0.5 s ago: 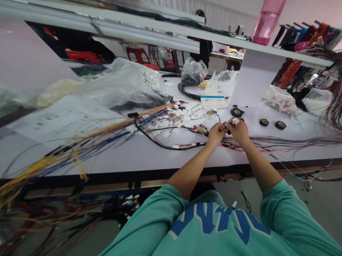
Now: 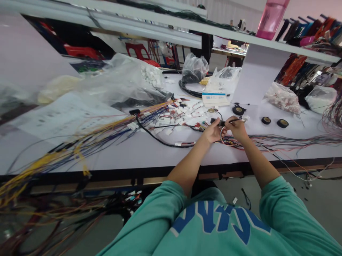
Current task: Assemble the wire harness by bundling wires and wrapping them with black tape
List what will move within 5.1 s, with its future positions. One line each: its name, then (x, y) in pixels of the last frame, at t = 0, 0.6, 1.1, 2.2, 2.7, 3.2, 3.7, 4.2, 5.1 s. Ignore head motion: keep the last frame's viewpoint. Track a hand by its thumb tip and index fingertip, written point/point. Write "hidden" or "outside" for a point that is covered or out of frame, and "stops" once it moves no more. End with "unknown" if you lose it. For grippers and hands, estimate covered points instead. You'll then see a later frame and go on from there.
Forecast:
black tape roll: (217, 122) (221, 127) (225, 131) (212, 141) (216, 145) (224, 141) (214, 141) (215, 145) (226, 134)
left hand: (224, 116)/(223, 125) (221, 126)/(218, 129) (220, 126)/(220, 129) (217, 125)/(216, 129) (218, 130)/(211, 138) (214, 131)/(216, 136) (223, 130)/(218, 136) (222, 136)/(218, 138) (219, 138)/(219, 141)
right hand: (224, 122)/(226, 125) (219, 124)/(220, 123) (222, 129)/(217, 128) (216, 128)/(213, 126) (217, 135)/(216, 136) (219, 153)/(218, 145) (221, 136)/(218, 133) (219, 139)/(220, 132) (224, 138)/(223, 135)

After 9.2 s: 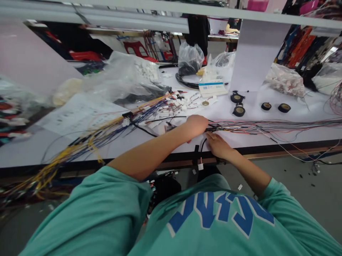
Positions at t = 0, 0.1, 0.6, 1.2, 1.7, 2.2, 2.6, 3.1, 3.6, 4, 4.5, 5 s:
black tape roll: (239, 111) (239, 111) (239, 111) (239, 111) (239, 111) (239, 109) (226, 116) (222, 116) (222, 117) (219, 109) (210, 114) (213, 115)
multicolored wire harness with black-taped branches and white connectors: (209, 128) (209, 129) (209, 129) (213, 131) (219, 131) (221, 130) (222, 130) (222, 130) (220, 130) (220, 130) (222, 132) (224, 131)
left hand: (200, 127)/(201, 128) (200, 132)/(200, 134) (201, 127)/(203, 123) (203, 117)/(208, 116) (218, 118)/(220, 116) (222, 114)/(222, 116) (221, 118)/(220, 117) (220, 121)/(221, 117) (221, 113)/(218, 118) (223, 117)/(219, 121) (224, 120)/(219, 119) (225, 122)/(222, 122)
right hand: (210, 145)/(204, 135) (214, 143)/(206, 138) (209, 128)/(204, 124) (212, 119)/(212, 126) (215, 117)/(218, 125) (238, 115)/(235, 111) (228, 118)/(224, 115) (222, 116)/(223, 116) (224, 118)/(221, 115) (223, 115)/(216, 113) (219, 117)/(218, 116) (224, 116)/(225, 119)

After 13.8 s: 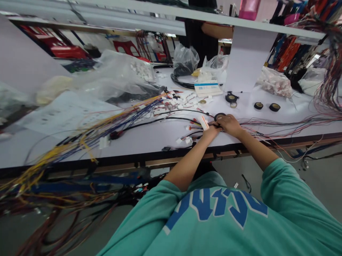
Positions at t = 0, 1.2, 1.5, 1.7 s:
black tape roll: (220, 118) (212, 122) (210, 123) (210, 124)
right hand: (220, 125)/(216, 124) (221, 123)/(217, 119) (224, 126)/(221, 124) (219, 132)/(215, 130)

